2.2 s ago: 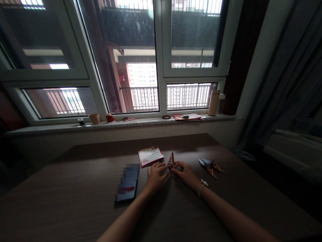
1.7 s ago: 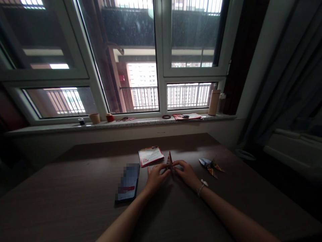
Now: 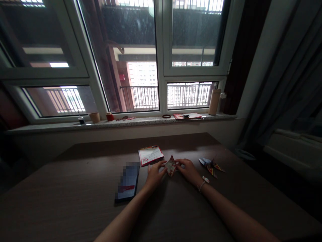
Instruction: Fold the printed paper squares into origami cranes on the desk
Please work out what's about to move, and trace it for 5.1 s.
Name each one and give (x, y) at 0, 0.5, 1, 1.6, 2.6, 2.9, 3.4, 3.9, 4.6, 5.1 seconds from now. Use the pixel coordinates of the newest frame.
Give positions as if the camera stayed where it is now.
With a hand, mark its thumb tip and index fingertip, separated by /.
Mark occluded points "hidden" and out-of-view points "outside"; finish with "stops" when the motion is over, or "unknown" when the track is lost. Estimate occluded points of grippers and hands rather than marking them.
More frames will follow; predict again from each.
partly folded printed origami paper: (171, 165) (170, 169) (170, 170) (171, 170) (170, 171) (170, 171) (170, 172) stops
left hand: (167, 169)/(167, 162) (165, 171)/(168, 167) (167, 169)/(168, 167) (168, 173)/(169, 168) (171, 175)/(169, 169) (171, 175)/(169, 169) (171, 175)/(169, 167) stops
right hand: (176, 165)/(173, 162) (178, 166)/(173, 166) (178, 169)/(173, 168) (177, 170)/(171, 167) (178, 171)/(172, 170) (176, 171)/(172, 171) (175, 173)/(173, 173) (175, 173)/(174, 173) (174, 172)/(169, 169) (174, 171)/(171, 167)

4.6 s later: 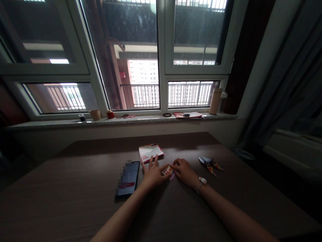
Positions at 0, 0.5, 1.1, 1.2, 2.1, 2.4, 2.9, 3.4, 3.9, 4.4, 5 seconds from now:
left hand: (171, 175)/(169, 165) (171, 174)/(167, 164) (171, 174)/(168, 164) (171, 174)/(168, 164) (170, 172)/(169, 165) (171, 173)/(169, 164) (171, 173)/(169, 164) (170, 173)/(168, 167) (170, 173)/(168, 173) (169, 174)/(166, 175) (171, 171)/(170, 164)
right hand: (173, 171)/(168, 167) (173, 169)/(171, 166) (173, 167)/(179, 172) (174, 167)/(179, 172) (176, 170)/(170, 164) stops

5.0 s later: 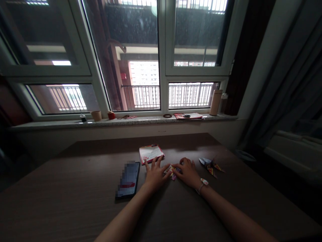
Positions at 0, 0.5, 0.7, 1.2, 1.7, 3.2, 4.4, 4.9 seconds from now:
left hand: (171, 172)/(170, 165) (172, 173)/(170, 165) (172, 173)/(170, 165) (172, 173)/(171, 167) (170, 174)/(168, 172) (170, 176)/(169, 170) (173, 178)/(170, 172) (173, 179)/(169, 173)
right hand: (173, 171)/(172, 165) (174, 171)/(172, 165) (173, 171)/(172, 165) (172, 169)/(173, 166) (173, 171)/(173, 166) (183, 170)/(175, 167) (176, 169)/(175, 167) (174, 168)/(174, 167)

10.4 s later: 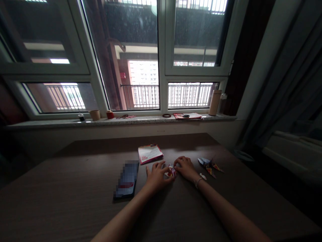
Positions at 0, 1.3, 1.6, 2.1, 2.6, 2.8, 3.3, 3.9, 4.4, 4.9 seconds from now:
right hand: (176, 167)/(174, 165) (174, 170)/(173, 166) (174, 168)/(173, 166) (174, 172)/(173, 166) (174, 176)/(173, 166) (174, 177)/(173, 166) (173, 171)/(174, 166) (174, 179)/(173, 166) (175, 174)/(174, 168) (175, 173)/(174, 168)

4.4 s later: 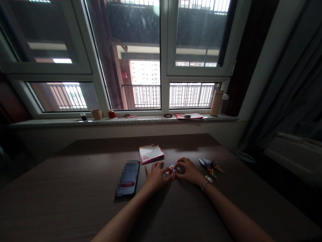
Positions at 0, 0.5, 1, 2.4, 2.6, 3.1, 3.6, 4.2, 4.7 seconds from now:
right hand: (176, 175)/(175, 168) (176, 173)/(175, 168) (176, 168)/(176, 167) (176, 168)/(175, 166) (176, 170)/(175, 166) (175, 172)/(174, 165) (175, 176)/(174, 167) (175, 174)/(174, 167) (176, 167)/(176, 165)

